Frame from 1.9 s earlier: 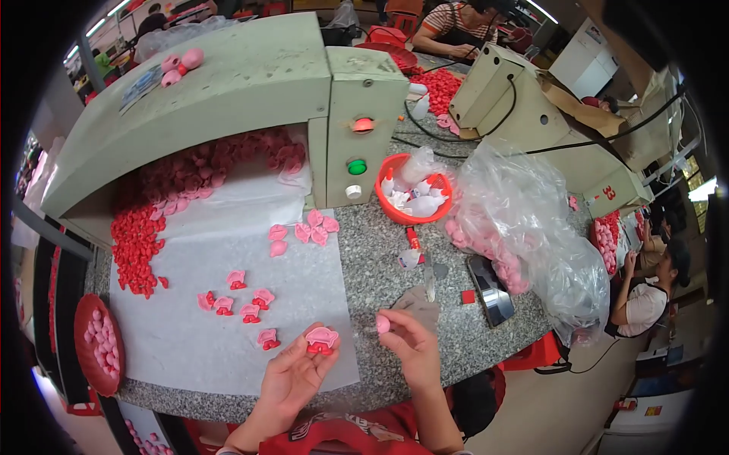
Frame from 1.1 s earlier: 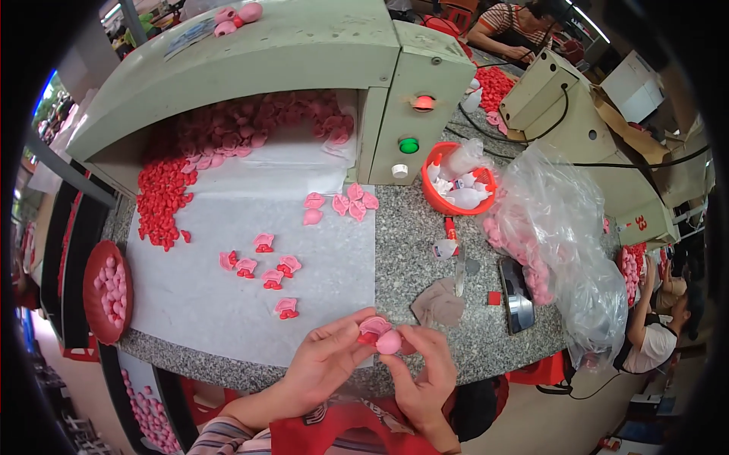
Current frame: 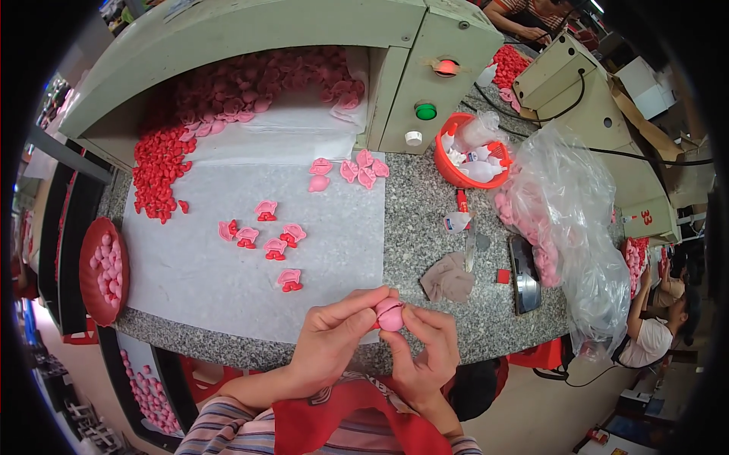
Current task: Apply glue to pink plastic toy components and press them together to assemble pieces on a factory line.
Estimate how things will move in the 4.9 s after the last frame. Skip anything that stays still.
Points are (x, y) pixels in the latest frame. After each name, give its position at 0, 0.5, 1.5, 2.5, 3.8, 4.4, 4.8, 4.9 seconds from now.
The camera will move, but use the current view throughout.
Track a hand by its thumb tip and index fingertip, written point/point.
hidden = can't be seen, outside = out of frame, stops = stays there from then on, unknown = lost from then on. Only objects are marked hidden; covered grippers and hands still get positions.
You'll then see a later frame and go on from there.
pink toy body half with red feet: (386, 307) (391, 305) (395, 312) (397, 321) (389, 327) (386, 328) (381, 328) (381, 330)
plain pink toy half shell: (391, 318) (396, 316) (401, 321) (401, 328) (391, 332) (387, 332) (380, 331) (380, 334)
left hand: (370, 315)/(386, 289) (373, 317)/(390, 287) (381, 328)/(395, 291) (389, 338)/(402, 304) (380, 338)/(391, 309) (375, 335)/(396, 310) (360, 328)/(384, 304) (361, 333)/(383, 307)
right hand: (384, 331)/(405, 312) (388, 326)/(410, 310) (390, 329)/(414, 315) (392, 336)/(414, 325) (384, 336)/(406, 333) (382, 338)/(405, 336) (381, 348)/(410, 324) (380, 349)/(405, 317)

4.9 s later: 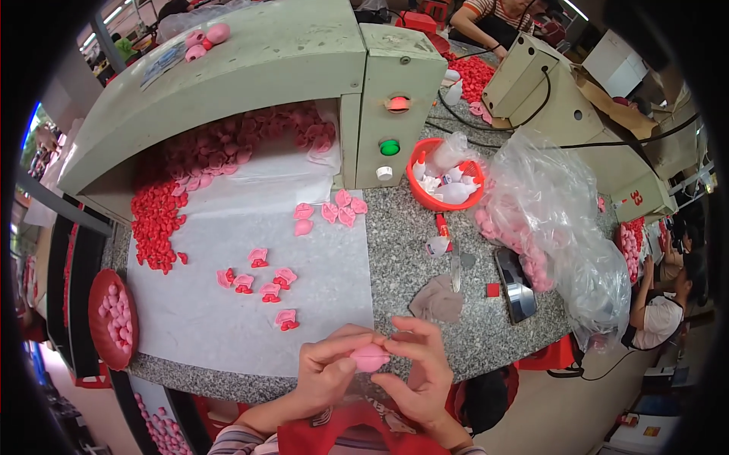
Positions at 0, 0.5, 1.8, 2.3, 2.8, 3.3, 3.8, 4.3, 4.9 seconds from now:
pink toy body half with red feet: (369, 357) (368, 361) (361, 361) (366, 353) (379, 349) (391, 344) (381, 353) (375, 353) (381, 349)
plain pink toy half shell: (369, 361) (368, 364) (360, 363) (366, 355) (379, 351) (391, 347) (381, 355) (375, 355) (381, 351)
left hand: (350, 362)/(368, 336) (353, 364)/(356, 352) (338, 363)/(347, 351) (345, 356)/(352, 344) (324, 330)/(336, 325) (372, 347)/(373, 334) (362, 356)/(366, 346) (358, 359)/(360, 348) (367, 356)/(365, 349)
right hand: (372, 374)/(390, 343) (369, 377)/(377, 350) (369, 375)/(385, 364) (374, 368)/(389, 358) (373, 351)/(380, 346) (395, 355)/(406, 346) (387, 364)/(399, 360) (376, 370)/(391, 354) (374, 368)/(394, 343)

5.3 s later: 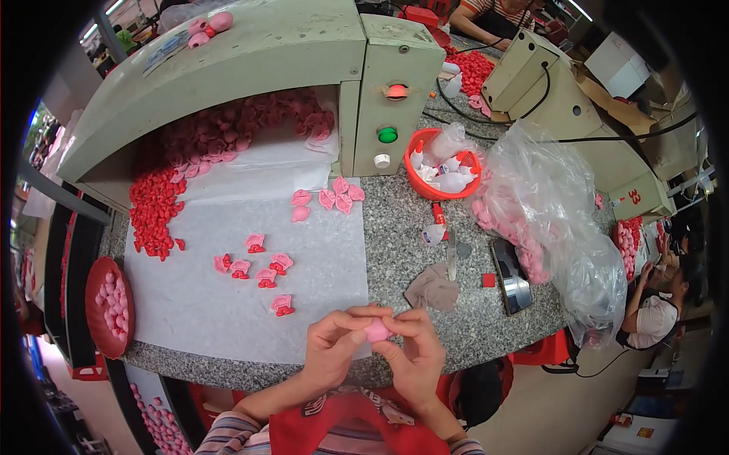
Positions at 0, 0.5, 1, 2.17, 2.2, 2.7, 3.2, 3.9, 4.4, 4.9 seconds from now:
pink toy body half with red feet: (377, 330) (369, 350) (375, 336) (365, 333) (365, 333) (359, 348) (366, 346) (362, 344) (360, 339) (364, 325)
plain pink toy half shell: (377, 332) (371, 344) (370, 336) (361, 334) (360, 334) (352, 344) (359, 344) (357, 343) (355, 338) (359, 325)
left hand: (359, 336)/(365, 329) (360, 348)/(382, 327) (380, 359)/(383, 324) (352, 330)/(371, 319) (350, 331)/(370, 321) (356, 356)/(364, 337) (365, 364)/(370, 336) (367, 351)/(368, 329) (362, 345)/(364, 325) (373, 334)/(368, 312)
right hand: (372, 345)/(384, 322) (390, 335)/(364, 333) (378, 361)/(401, 304) (333, 340)/(359, 298) (332, 340)/(358, 298) (323, 344)/(348, 309) (329, 347)/(344, 307) (357, 351)/(364, 338) (359, 345)/(363, 336) (423, 296)/(427, 291)

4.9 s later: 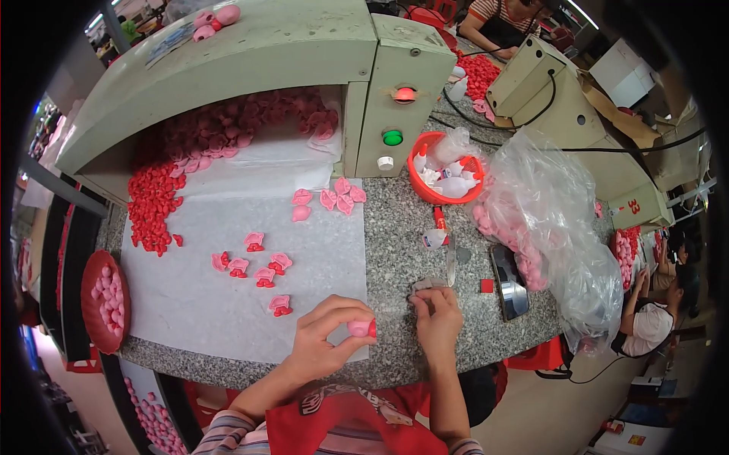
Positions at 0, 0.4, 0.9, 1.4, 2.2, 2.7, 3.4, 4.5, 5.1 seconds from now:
pink toy body half with red feet: (362, 328) (357, 325) (356, 330) (364, 341) (356, 311) (353, 330) (346, 350) (342, 309) hidden
plain pink toy half shell: (358, 328) (356, 330) (354, 334) (360, 336) (361, 315) (360, 332) (354, 352) (347, 309) hidden
gray-brown cloth rag: (426, 291) (373, 306) (403, 284) stops
left hand: (371, 336)/(367, 315) (365, 330)/(363, 311) (343, 339)/(365, 322) (357, 356)/(371, 328) (334, 306)/(362, 294) (343, 348)/(361, 313) (352, 356)/(358, 340) (343, 313)/(346, 303) (333, 281)/(329, 268)
right hand: (421, 299)/(426, 295) (367, 329)/(374, 324) (382, 337)/(409, 303) (346, 363)/(374, 337) (354, 327)/(377, 320) (355, 345)/(376, 335) (352, 358)/(370, 346) (326, 331)/(346, 263) (329, 292)/(334, 259)

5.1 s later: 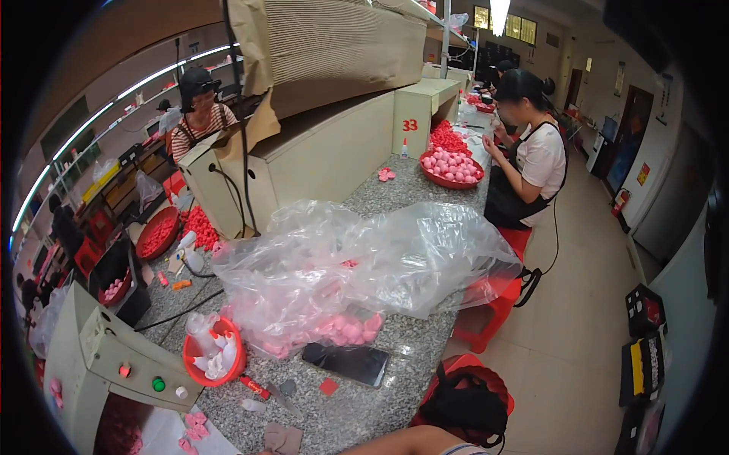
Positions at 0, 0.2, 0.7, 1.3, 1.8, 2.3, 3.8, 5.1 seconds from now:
right hand: outside outside outside outside/(222, 450) outside outside outside outside

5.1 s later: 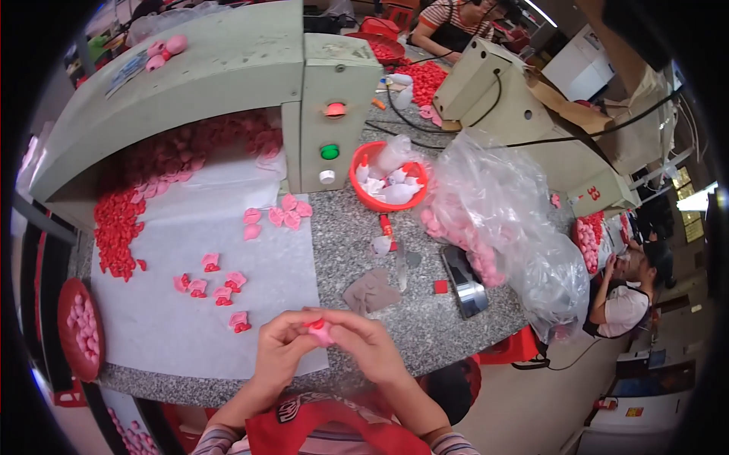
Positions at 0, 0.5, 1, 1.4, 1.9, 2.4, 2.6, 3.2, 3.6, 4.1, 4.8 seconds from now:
pink toy body half with red feet: (320, 331) (333, 336) (335, 325) (335, 324) (334, 325) (335, 337) (332, 337) (334, 340) (337, 336) (336, 337) (339, 332)
left hand: (316, 340)/(314, 318) (322, 337)/(337, 312) (323, 329)/(332, 299) (326, 332)/(334, 299) (327, 337)/(332, 302) (326, 342)/(332, 307) (326, 341)/(328, 299) (326, 344)/(333, 309) (335, 349)/(331, 321) (337, 351)/(330, 330) (333, 346)/(336, 335)
right hand: (329, 332)/(315, 315) (345, 337)/(333, 318) (344, 337)/(342, 306) (342, 335)/(341, 301) (339, 337)/(336, 312) (345, 344)/(337, 325) (344, 344)/(337, 329) (344, 349)/(341, 324) (342, 349)/(336, 317) (340, 348)/(334, 318) (341, 342)/(334, 316)

